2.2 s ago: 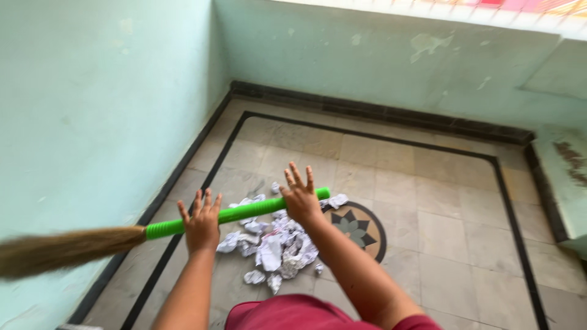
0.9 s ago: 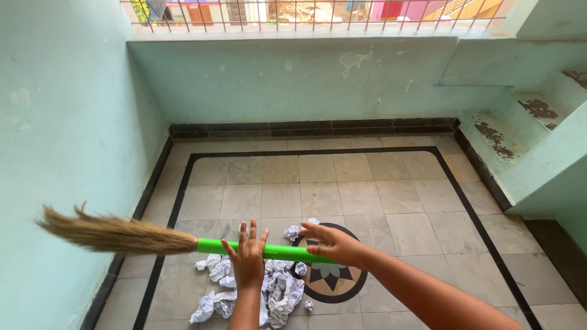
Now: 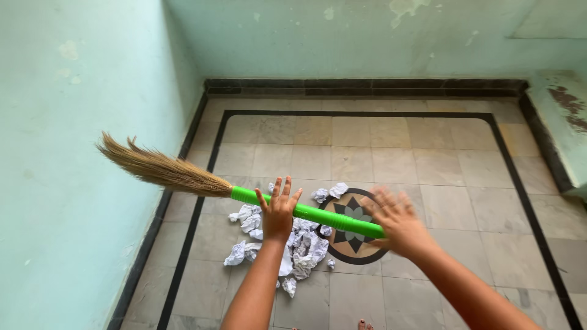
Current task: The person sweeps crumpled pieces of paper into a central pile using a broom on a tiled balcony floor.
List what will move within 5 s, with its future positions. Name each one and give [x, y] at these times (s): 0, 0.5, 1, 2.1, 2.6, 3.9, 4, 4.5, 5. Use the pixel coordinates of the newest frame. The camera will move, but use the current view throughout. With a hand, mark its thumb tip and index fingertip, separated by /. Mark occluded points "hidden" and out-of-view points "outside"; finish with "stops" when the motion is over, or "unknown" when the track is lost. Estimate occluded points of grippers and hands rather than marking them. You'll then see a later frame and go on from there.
grass broom with green handle: [244, 194] [368, 196] [334, 274] [313, 225] [284, 267] [269, 237] [273, 270] [299, 182] [341, 208]
pile of crumpled paper: [292, 240] [292, 240] [292, 240] [266, 222] [255, 218] [250, 176] [256, 171] [267, 153] [282, 141]
left hand: [286, 201]/[299, 189] [294, 222]/[283, 189] [265, 258]/[260, 237] [256, 237]/[238, 213] [232, 251]/[217, 226] [216, 258]/[201, 241] [223, 253]/[208, 236] [238, 259]/[223, 241] [256, 242]/[240, 224]
right hand: [362, 239]/[368, 214] [403, 271]/[407, 266] [349, 309]/[350, 301] [343, 288]/[345, 276] [282, 288]/[287, 288] [332, 270]/[323, 253] [339, 284]/[328, 271] [338, 210]/[335, 197] [382, 215]/[381, 210]

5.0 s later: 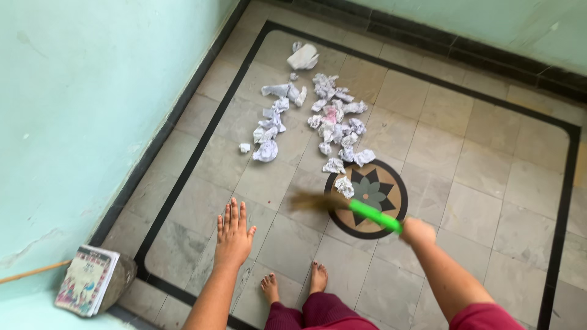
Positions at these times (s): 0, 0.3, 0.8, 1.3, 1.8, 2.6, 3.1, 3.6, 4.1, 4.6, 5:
grass broom with green handle: [358, 207] [316, 192] [272, 189] [162, 235] [238, 171] [183, 145] [155, 128] [171, 99] [169, 119] [230, 105] [238, 124]
pile of crumpled paper: [316, 119] [310, 121] [300, 115] [300, 115] [302, 107] [307, 99] [307, 99] [307, 99] [307, 99] [312, 104] [314, 90]
left hand: [254, 226]/[242, 203] [243, 244]/[223, 222] [197, 255]/[172, 234] [144, 256]/[117, 238] [107, 255]/[78, 244] [92, 203]/[68, 187] [104, 153]/[85, 140] [93, 126]/[81, 108] [97, 106]/[97, 88] [118, 89]/[121, 69] [164, 87]/[169, 64]
right hand: [401, 233]/[402, 225] [364, 262]/[365, 236] [289, 221]/[297, 222] [224, 258]/[218, 243] [246, 213]/[253, 208] [206, 166]/[216, 167] [197, 168]/[203, 169] [199, 117]/[205, 116] [189, 153]/[199, 147] [223, 157]/[232, 155] [242, 159]/[243, 160]

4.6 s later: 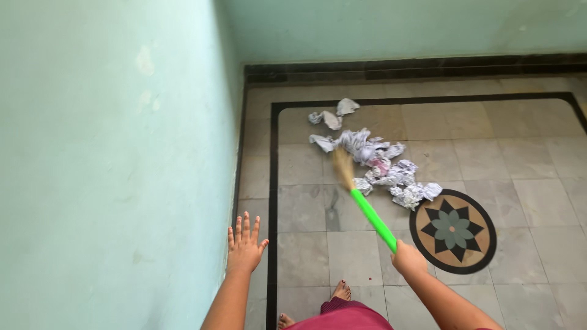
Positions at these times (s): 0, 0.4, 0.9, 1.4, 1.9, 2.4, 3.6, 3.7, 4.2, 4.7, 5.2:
grass broom with green handle: [360, 200] [380, 215] [371, 200] [350, 188] outside [335, 181] [378, 161] [394, 188] [415, 252] [409, 181] [475, 309]
pile of crumpled paper: [371, 158] [363, 144] [363, 144] [363, 144] [363, 144] [363, 144] [371, 112] [372, 105] [397, 101] [413, 95] [368, 120]
left hand: [268, 240]/[258, 217] [314, 216]/[306, 190] [312, 161]/[309, 137] [314, 145]/[320, 122] [318, 161]/[330, 141] [310, 152]/[325, 132] [340, 160]/[352, 139] [347, 165]/[358, 144] [365, 168]/[377, 147] [375, 168]/[385, 147] [393, 160]/[406, 142]
right hand: [392, 256]/[399, 249] [414, 250]/[413, 250] [394, 240]/[392, 241] [352, 242]/[358, 242] outside [304, 218]/[306, 220] [365, 226]/[375, 224] [379, 270]/[393, 268] [388, 279]/[392, 282] [407, 267]/[412, 265] [436, 322]/[433, 328]

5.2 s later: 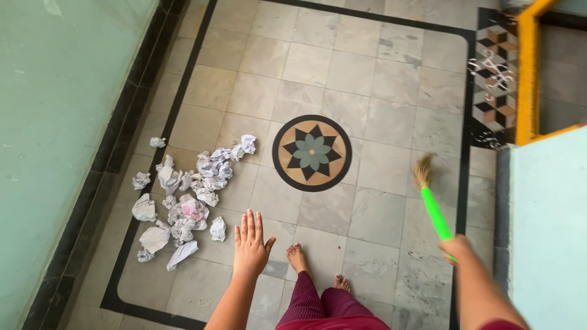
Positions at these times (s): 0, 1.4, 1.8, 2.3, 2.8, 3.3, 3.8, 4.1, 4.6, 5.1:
grass broom with green handle: [429, 200] [307, 125] [344, 96] [329, 86] [304, 124] [250, 144] [226, 270] outside outside outside
left hand: [275, 237]/[256, 213] [262, 163]/[242, 143] [283, 133]/[262, 118] [285, 142]/[261, 133] [278, 178]/[250, 174] [280, 254]/[247, 258] [257, 297]/[194, 317] [251, 309]/[214, 298] [235, 293]/[220, 268] [247, 292]/[230, 264]
right hand: [438, 243]/[443, 246] [339, 158]/[338, 155] [401, 140]/[401, 132] [363, 111]/[361, 108] [349, 158]/[348, 155] [326, 178]/[332, 173] [340, 171]/[325, 169] [340, 178]/[325, 179] [308, 140]/[300, 138] [321, 164]/[311, 158]

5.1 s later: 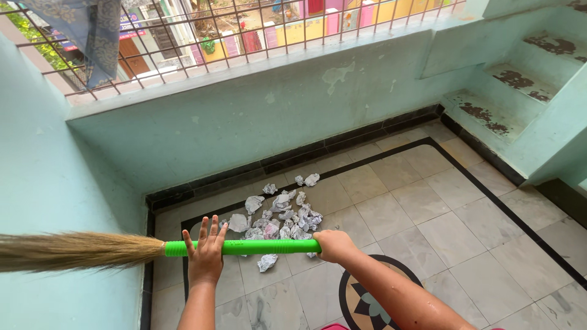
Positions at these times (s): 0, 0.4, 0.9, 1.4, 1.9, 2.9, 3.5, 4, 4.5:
grass broom with green handle: [174, 248] [187, 269] [283, 295] [223, 280] [250, 255] [239, 227] [158, 231] [276, 204] [232, 220]
pile of crumpled paper: [280, 218] [280, 218] [280, 218] [280, 218] [280, 218] [264, 202] [251, 192] [267, 179] [309, 201]
left hand: [213, 243]/[225, 225] [235, 276]/[216, 239] [216, 328]/[198, 301] outside/[168, 309] [163, 316]/[145, 294] [134, 273]/[126, 251] [121, 268]/[119, 243] [145, 265]/[146, 243] [173, 252]/[170, 228]
right hand: [320, 255]/[319, 244] [316, 280]/[313, 271] [323, 317]/[327, 309] [271, 327]/[274, 306] [270, 275]/[276, 277] [238, 254]/[241, 255] [189, 248]/[190, 242] [275, 228]/[278, 231] [229, 271]/[235, 266]

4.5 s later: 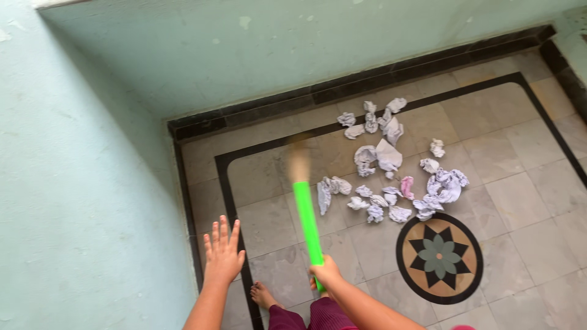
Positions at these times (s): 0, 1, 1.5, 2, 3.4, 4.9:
grass broom with green handle: [303, 197] [273, 263] [383, 275] [281, 322] [388, 244] [294, 142]
pile of crumpled paper: [393, 174] [393, 174] [439, 208] [429, 166] stops
left hand: [244, 252]/[236, 221] [250, 313]/[239, 279] outside/[208, 312] outside/[231, 306] [318, 283]/[319, 250] [260, 189]/[245, 170]
right hand: [309, 268]/[314, 259] [319, 326]/[324, 306] [387, 321]/[396, 326] outside outside/[432, 318] [326, 167]/[327, 166]

